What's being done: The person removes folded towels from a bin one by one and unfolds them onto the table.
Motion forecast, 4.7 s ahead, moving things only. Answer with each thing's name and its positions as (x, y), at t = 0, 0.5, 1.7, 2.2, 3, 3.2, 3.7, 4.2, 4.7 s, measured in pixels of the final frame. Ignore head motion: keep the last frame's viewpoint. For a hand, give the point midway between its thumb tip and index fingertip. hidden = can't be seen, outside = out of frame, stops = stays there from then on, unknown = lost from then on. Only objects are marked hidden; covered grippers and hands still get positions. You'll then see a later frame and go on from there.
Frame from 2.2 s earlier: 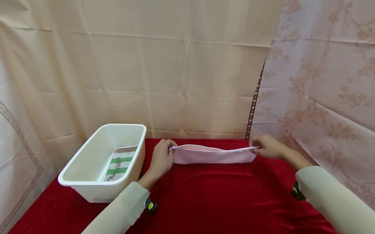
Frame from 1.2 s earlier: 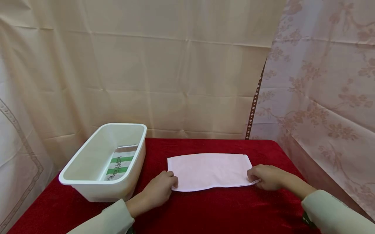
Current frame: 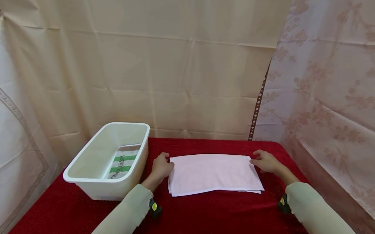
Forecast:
pink towel: (214, 173) (214, 173) (215, 172) (216, 169) (215, 180) stops
left hand: (170, 159) (171, 163) (175, 160) (174, 155) (172, 166) (174, 168) (173, 175) (170, 177) (173, 182)
right hand: (252, 158) (251, 161) (252, 165) (256, 162) (257, 176) (254, 177) (256, 178) (257, 180) (257, 185)

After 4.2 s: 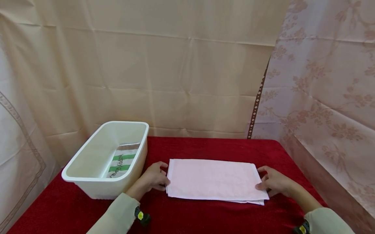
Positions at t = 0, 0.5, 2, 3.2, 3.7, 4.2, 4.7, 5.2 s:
pink towel: (215, 181) (215, 181) (215, 181) (214, 180) (215, 178) (215, 174) (214, 169) (214, 165)
left hand: (169, 175) (172, 180) (176, 197) (176, 172) (177, 158) (178, 148) (179, 138) (179, 131)
right hand: (256, 178) (256, 183) (259, 196) (258, 174) (256, 162) (253, 151) (251, 140) (249, 132)

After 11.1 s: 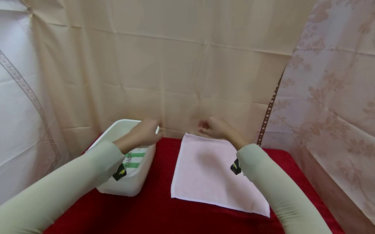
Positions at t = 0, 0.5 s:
left hand: (162, 131) (137, 139)
right hand: (200, 131) (180, 134)

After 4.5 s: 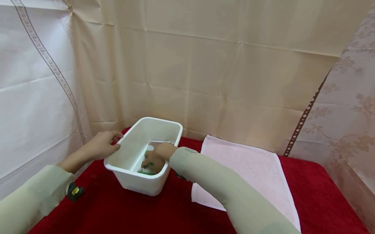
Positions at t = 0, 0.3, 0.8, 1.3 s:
green, white and brown striped towel: (149, 157) (148, 168) (150, 167) (146, 161)
right hand: (149, 170) (151, 171) (155, 167) (150, 158)

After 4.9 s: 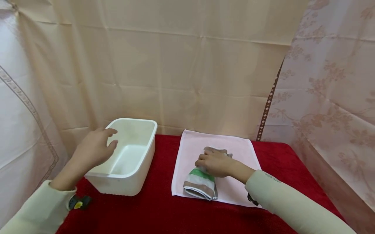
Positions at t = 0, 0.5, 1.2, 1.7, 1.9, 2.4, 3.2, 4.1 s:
green, white and brown striped towel: (206, 174) (205, 171) (207, 171) (207, 171) (207, 171) (207, 169) (210, 158) (208, 164)
left hand: (118, 138) (153, 141) (188, 157) (199, 160) (202, 159) (206, 159) (206, 141) (201, 156)
right hand: (201, 167) (206, 161) (225, 156) (227, 162) (224, 161) (220, 153) (223, 139) (218, 157)

